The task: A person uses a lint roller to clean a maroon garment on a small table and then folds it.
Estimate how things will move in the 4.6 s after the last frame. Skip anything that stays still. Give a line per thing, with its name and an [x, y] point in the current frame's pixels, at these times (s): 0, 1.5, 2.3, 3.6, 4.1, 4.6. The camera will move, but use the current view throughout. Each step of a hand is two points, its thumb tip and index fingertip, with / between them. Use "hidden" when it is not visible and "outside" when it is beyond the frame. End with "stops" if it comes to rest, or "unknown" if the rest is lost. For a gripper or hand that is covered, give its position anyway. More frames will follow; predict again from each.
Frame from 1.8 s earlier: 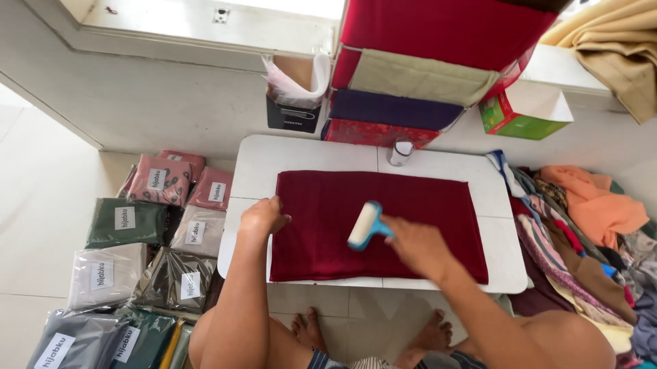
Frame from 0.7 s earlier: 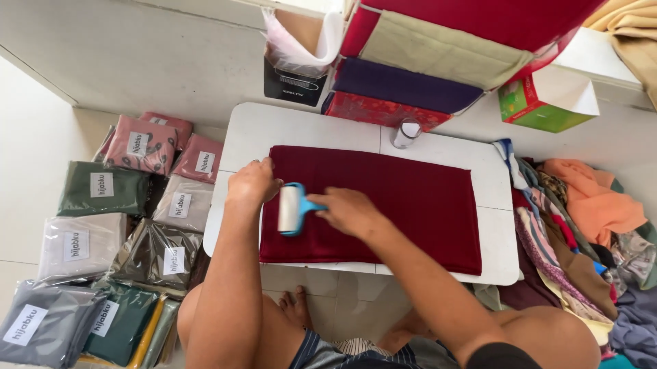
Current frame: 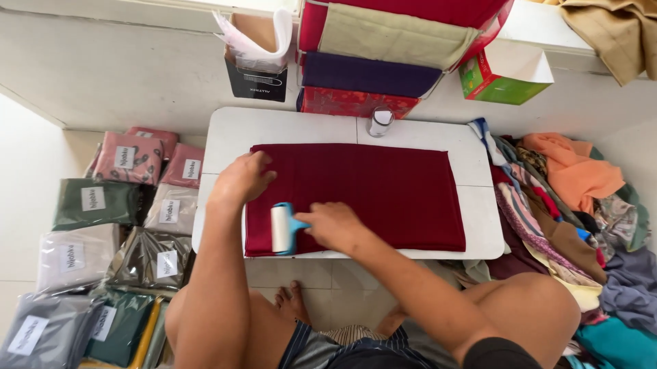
maroon garment: [354, 200] [354, 200] [354, 200] [359, 215] stops
blue lint roller: [285, 228] [559, 63] [546, 98] stops
left hand: [271, 176]/[267, 163] [315, 190]/[310, 179] [281, 273]/[292, 233] [256, 212]/[260, 205] [262, 188]/[265, 182] [266, 180]/[264, 179]
right hand: [307, 231]/[296, 221] [565, 82]/[580, 69] [424, 271]/[417, 235] [461, 226]/[456, 222] [468, 205]/[463, 201] [460, 200]/[458, 199]

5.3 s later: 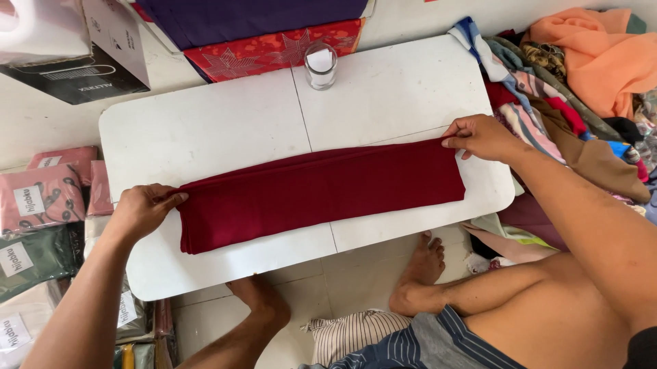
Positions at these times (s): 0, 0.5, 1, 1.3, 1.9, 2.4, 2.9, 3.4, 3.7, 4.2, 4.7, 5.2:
maroon garment: [323, 193] [321, 189] [317, 176] stops
blue lint roller: outside outside outside outside outside outside [377, 162] [415, 145] [460, 127] [361, 177] [409, 165] [448, 157]
left hand: [184, 195]/[184, 199] [182, 194]/[165, 184] [257, 220]/[249, 180] [252, 223]/[235, 176] [235, 186]/[228, 145] [291, 190]/[294, 164] [333, 198]/[315, 160] [333, 199]/[317, 160] [334, 199]/[317, 160] [326, 205]/[312, 167] stops
right hand: [444, 144]/[444, 144] [442, 140]/[444, 119] [385, 174]/[380, 135] [396, 168]/[391, 124] outside outside [403, 153]/[385, 141] [443, 132]/[420, 122] [488, 112]/[467, 106] [391, 171]/[371, 159] [443, 160]/[423, 148] [482, 153]/[461, 139]

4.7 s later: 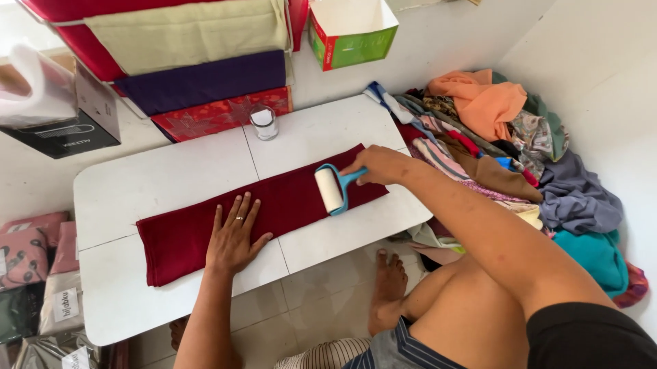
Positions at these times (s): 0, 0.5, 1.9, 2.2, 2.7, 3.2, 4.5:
blue lint roller: [333, 189] [362, 179] [229, 216] [151, 242] [131, 246] [178, 231] [159, 260]
left hand: [273, 232]/[259, 201] [272, 232]/[259, 201] [171, 272]/[166, 224] [156, 268]/[146, 224] [142, 249]/[137, 212] [161, 266]/[153, 234] [120, 243]/[137, 225]
right hand: [359, 182]/[343, 175] [387, 173]/[370, 165] [260, 208]/[248, 200] [185, 229]/[171, 223] [160, 232]/[147, 226] [221, 221]/[202, 212] [193, 246]/[173, 241]

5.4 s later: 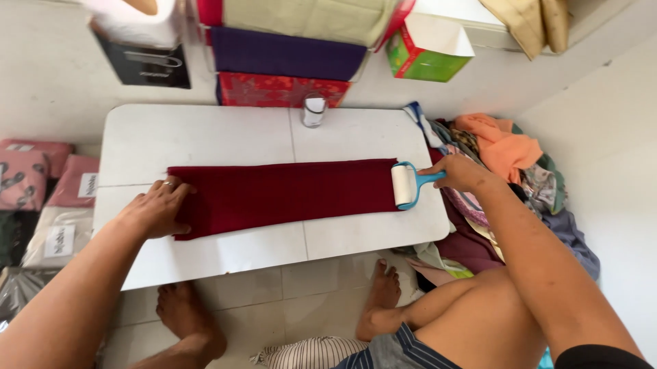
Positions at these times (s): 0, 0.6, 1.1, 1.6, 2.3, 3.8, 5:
blue lint roller: [408, 184] [396, 160] [393, 165] [393, 157] [355, 175] [188, 191] [343, 201]
left hand: [188, 230]/[187, 194] [187, 213]/[188, 189] [188, 212]/[187, 190] [187, 213]/[188, 189] [177, 223]/[184, 189] [174, 211]/[172, 188] [177, 225]/[182, 183]
right hand: [435, 186]/[421, 174] [408, 167]/[411, 157] [409, 171]/[408, 165] [408, 161]/[405, 146] [380, 174]/[365, 164] [219, 185]/[201, 176] [371, 205]/[355, 192]

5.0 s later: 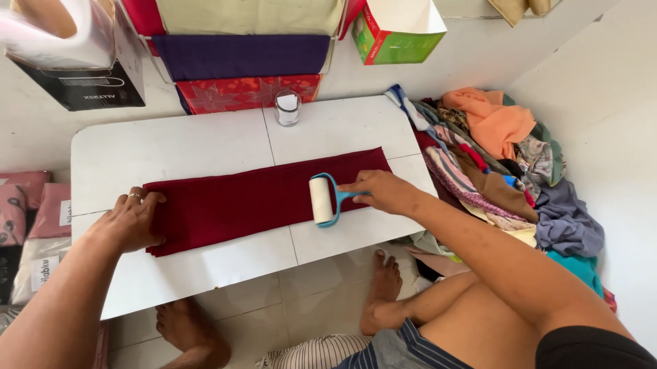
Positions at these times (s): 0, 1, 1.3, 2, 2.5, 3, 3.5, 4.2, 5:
maroon garment: [275, 199] [275, 199] [275, 199] [275, 199] [275, 199] [275, 199] [275, 199] [283, 201] [281, 161]
blue lint roller: [326, 199] [275, 214] [168, 236] [328, 191] [401, 172] outside [421, 32] stops
left hand: [160, 242]/[160, 199] [146, 222]/[159, 202] [140, 221]/[157, 202] [165, 221]/[160, 203] [159, 213]/[157, 208] [200, 204]/[179, 167] [176, 201]/[179, 173] [176, 205]/[177, 187] [146, 184]/[146, 172]
right hand: [355, 201]/[338, 188] [300, 213]/[284, 204] [192, 229]/[174, 221] [357, 189]/[338, 178] [432, 162]/[409, 159] [435, 37]/outside [404, 31]/outside [361, 174]/[357, 162] [385, 138]/[385, 131]

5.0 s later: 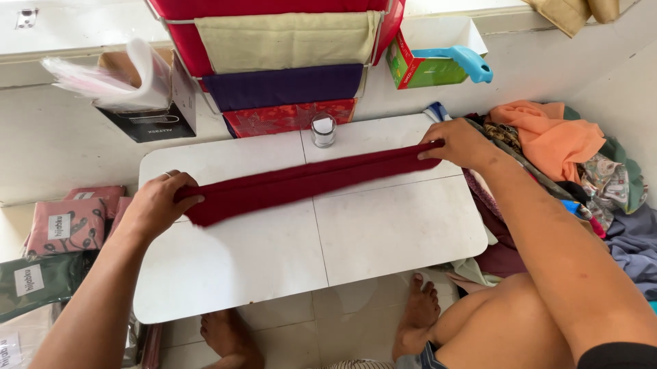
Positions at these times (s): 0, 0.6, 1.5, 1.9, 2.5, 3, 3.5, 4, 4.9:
maroon garment: [313, 180] [311, 224] [315, 233] stops
blue lint roller: [454, 57] [454, 57] [454, 57] [440, 52] [425, 38] [336, 209] [349, 207] [400, 198] [399, 197]
left hand: [195, 200]/[196, 189] [214, 285]/[209, 270] [244, 234]/[249, 202] [330, 228]/[320, 198] [328, 231]/[317, 202] [313, 224]/[306, 198] [305, 233]/[306, 204] stops
right hand: [419, 157]/[420, 149] [428, 236]/[421, 225] [432, 113]/[442, 89] [436, 68]/[462, 62] [474, 88]/[462, 44] [358, 202]/[343, 186] [368, 199]/[355, 191] [426, 192]/[410, 186] [427, 195]/[411, 184]

